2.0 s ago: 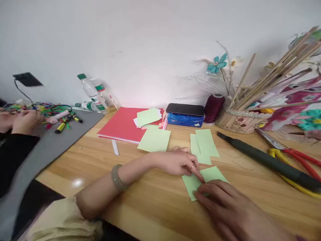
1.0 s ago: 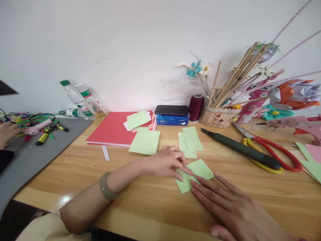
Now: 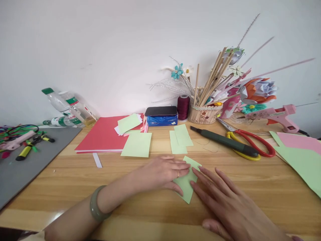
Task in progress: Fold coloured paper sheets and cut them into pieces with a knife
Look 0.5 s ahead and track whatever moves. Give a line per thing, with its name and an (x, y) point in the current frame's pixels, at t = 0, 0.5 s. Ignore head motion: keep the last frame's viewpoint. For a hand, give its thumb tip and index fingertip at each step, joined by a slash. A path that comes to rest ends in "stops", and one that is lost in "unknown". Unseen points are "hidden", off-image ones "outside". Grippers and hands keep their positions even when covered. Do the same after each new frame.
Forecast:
left hand: (186, 197)/(192, 170) (191, 207)/(189, 184)
right hand: (200, 218)/(191, 182) (218, 204)/(204, 186)

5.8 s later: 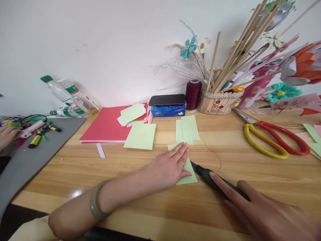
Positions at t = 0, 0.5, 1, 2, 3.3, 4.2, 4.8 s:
light green paper sheet: (187, 166) (184, 165) (185, 165) (186, 164) (193, 139) stops
light green paper sheet: (140, 136) (140, 136) (140, 136) (140, 136) (149, 135) (185, 181) (185, 182)
dark green utility knife: hidden hidden (215, 174) (206, 156) (238, 132) (245, 144) (245, 144)
left hand: (192, 175)/(187, 150) (185, 168)/(175, 148) (186, 169)/(175, 148) (186, 168)/(175, 148) (165, 132)/(161, 125) (178, 206)/(184, 199) (166, 184)/(165, 182)

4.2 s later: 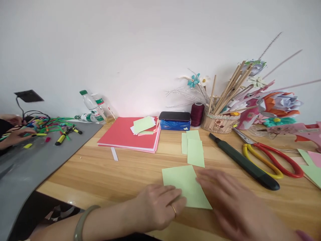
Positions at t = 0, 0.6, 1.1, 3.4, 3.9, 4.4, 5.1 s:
light green paper sheet: (187, 187) (187, 190) (185, 187) (186, 192) (186, 189) (186, 189) (196, 156)
left hand: (181, 204)/(185, 201) (170, 188)/(169, 187) (167, 186)/(171, 190) (164, 185)/(168, 189) (163, 180)/(168, 182) (166, 183)/(167, 178) (180, 153)/(177, 152)
right hand: (216, 203)/(196, 179) (201, 189)/(201, 186) (199, 186)/(197, 189) unknown

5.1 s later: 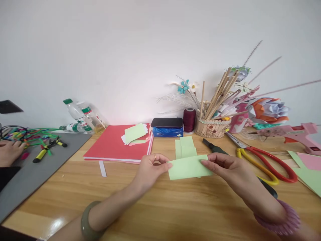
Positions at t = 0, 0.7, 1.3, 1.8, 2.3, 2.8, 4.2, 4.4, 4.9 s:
light green paper sheet: (190, 167) (188, 170) (187, 171) (188, 172) (189, 173) (189, 177) (195, 204) (197, 205) (192, 203)
left hand: (173, 165)/(169, 164) (170, 168)/(167, 168) (170, 169)/(166, 169) (171, 171)/(166, 170) (172, 172)/(167, 173) (174, 175)/(169, 175) (192, 204)/(208, 205) (201, 208)/(206, 204) (182, 203)/(195, 196)
right hand: (201, 162)/(202, 167) (202, 164)/(203, 168) (200, 166)/(202, 169) (203, 163)/(203, 170) (202, 163)/(202, 171) (199, 165)/(200, 172) (204, 185)/(205, 191) stops

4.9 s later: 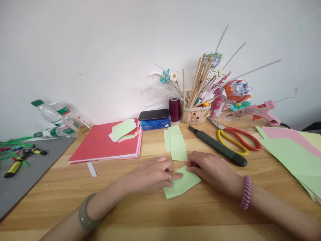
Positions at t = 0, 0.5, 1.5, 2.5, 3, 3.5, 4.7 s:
light green paper sheet: (182, 183) (181, 181) (186, 181) (180, 181) (179, 180) (180, 181) (160, 168)
dark green utility knife: (218, 146) (218, 146) (218, 146) (218, 146) (218, 146) (218, 146) (209, 140)
left hand: (173, 184)/(184, 177) (159, 190)/(165, 191) (183, 188)/(193, 184) (173, 208)/(174, 194) (170, 212)/(171, 196) (167, 212)/(171, 197) (165, 172)/(165, 156)
right hand: (191, 165)/(193, 170) (190, 164)/(192, 170) (190, 164)/(191, 169) (214, 201)/(195, 188) unknown

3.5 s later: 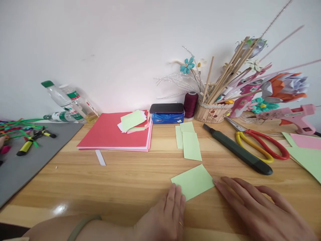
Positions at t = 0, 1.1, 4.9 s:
light green paper sheet: (193, 182) (171, 166) hidden
dark green utility knife: (237, 150) (227, 142) (201, 185)
left hand: (179, 212)/(183, 197) (176, 170)/(177, 153) unknown

